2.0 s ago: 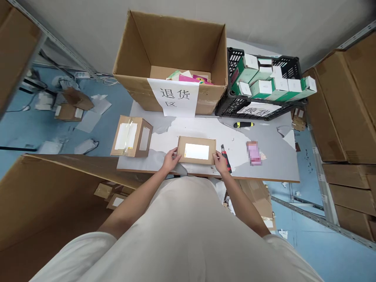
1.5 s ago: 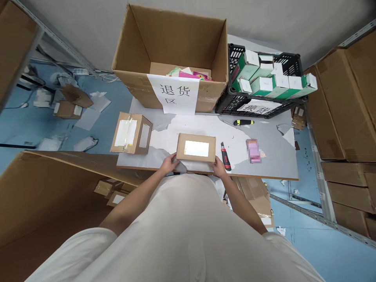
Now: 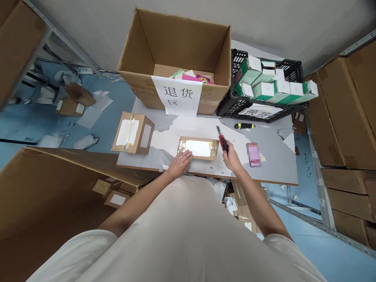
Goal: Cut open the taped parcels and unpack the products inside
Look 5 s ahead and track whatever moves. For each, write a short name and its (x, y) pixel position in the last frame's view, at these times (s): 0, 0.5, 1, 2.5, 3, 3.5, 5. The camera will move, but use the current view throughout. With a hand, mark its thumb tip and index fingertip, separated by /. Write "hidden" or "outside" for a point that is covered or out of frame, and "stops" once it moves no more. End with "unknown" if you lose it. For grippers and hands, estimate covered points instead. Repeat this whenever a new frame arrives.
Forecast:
red and black utility knife: (213, 153) (186, 147) (192, 144) (235, 154) (233, 151) (231, 152) hidden
left hand: (190, 163)/(195, 157) (189, 162)/(194, 156) (187, 161)/(194, 156) (197, 161)/(199, 137) unknown

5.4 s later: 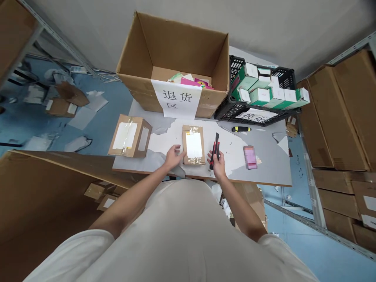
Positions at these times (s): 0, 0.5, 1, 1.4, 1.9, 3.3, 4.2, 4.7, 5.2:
red and black utility knife: (214, 151) (214, 160) (219, 139) (218, 154) (218, 153) (214, 151) (217, 159) (216, 150) (192, 149)
left hand: (186, 150)/(181, 144) (182, 132)/(183, 129) (176, 152)/(170, 146) (189, 160)/(188, 134) (190, 157)/(188, 135) unknown
right hand: (214, 153)/(215, 152) (215, 160)/(215, 160) (218, 142)/(219, 140) (219, 158)/(220, 150) (222, 160)/(220, 149) (215, 153)/(214, 152) (217, 162)/(216, 160) (217, 154)/(217, 151) (200, 153)/(194, 145)

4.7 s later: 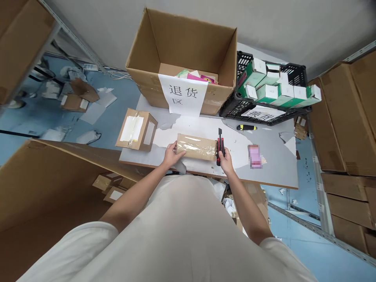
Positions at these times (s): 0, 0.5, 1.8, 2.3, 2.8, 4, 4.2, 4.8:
small flat cardboard parcel: (196, 147) (197, 143) (200, 143) (200, 144) (200, 143) (199, 139) stops
red and black utility knife: (220, 146) (196, 144) (228, 156) (225, 155) (227, 160) (213, 135) (217, 149) (218, 152)
left hand: (185, 153)/(179, 141) (188, 156)/(192, 151) (194, 156)/(196, 141) (197, 155)/(198, 133) (198, 153)/(198, 132) (187, 157)/(184, 154) (188, 142)/(185, 137) (186, 131)/(185, 128)
right hand: (221, 151)/(220, 147) (203, 149)/(198, 140) (233, 164)/(233, 154) (228, 163)/(228, 153) (228, 168)/(226, 158) (213, 136)/(213, 135) (216, 151)/(217, 150) (219, 152)/(218, 154)

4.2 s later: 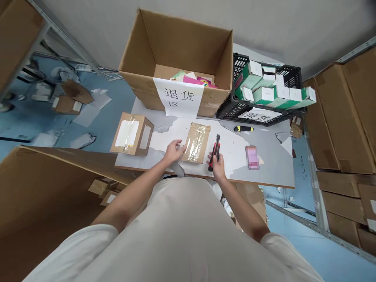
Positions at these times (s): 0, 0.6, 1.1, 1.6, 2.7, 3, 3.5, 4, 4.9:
red and black utility knife: (214, 152) (216, 156) (221, 156) (220, 157) (220, 159) (218, 165) (216, 169) (218, 164) (221, 155)
left hand: (186, 146)/(183, 141) (184, 135)/(182, 131) (186, 154)/(190, 137) (191, 158)/(191, 135) (191, 157)/(192, 136) (191, 158)/(192, 136) (191, 158)/(192, 136) (192, 159)/(192, 137) (186, 160)/(190, 151)
right hand: (214, 155)/(214, 154) (217, 156)/(216, 157) (221, 162)/(222, 155) (221, 163)/(223, 154) (221, 167)/(219, 156) (218, 172)/(219, 161) (216, 178)/(218, 167) unknown

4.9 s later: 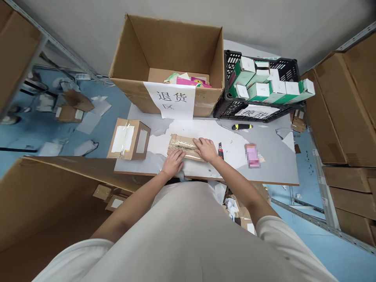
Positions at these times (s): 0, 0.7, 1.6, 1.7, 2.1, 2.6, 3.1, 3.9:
left hand: (182, 162)/(186, 152) (183, 162)/(188, 154) (184, 152)/(187, 155) (186, 155)/(188, 157) (181, 158)/(182, 148) (167, 163)/(172, 138) (172, 161)/(177, 144) (185, 157)/(184, 157)
right hand: (195, 150)/(193, 139) (198, 133)/(199, 133) (177, 141)/(175, 140) (176, 137)/(176, 136) (191, 155)/(190, 149) (197, 163)/(197, 161) (172, 155)/(173, 147) (199, 156)/(197, 155)

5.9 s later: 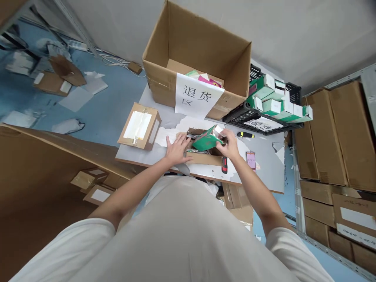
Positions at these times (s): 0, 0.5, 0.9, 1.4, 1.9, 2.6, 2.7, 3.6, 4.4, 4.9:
small flat cardboard parcel: (203, 150) (213, 124) (218, 131) stops
green and white product box: (209, 139) (207, 151) (206, 160) (206, 159) (206, 159) (205, 158) (204, 158) (219, 167) (219, 167) hidden
pale blue bottle with silver cap: hidden hidden hidden (204, 159) (204, 157) (210, 157) (216, 157) (220, 144) (221, 140) (222, 144)
left hand: (193, 157)/(191, 138) (195, 132)/(192, 119) (199, 162)/(199, 141) (202, 170)/(203, 144) (203, 164)/(204, 149) (204, 164)/(204, 150) (204, 165)/(204, 149) (205, 157)/(211, 153) (213, 167)/(204, 147) (203, 160)/(209, 154)

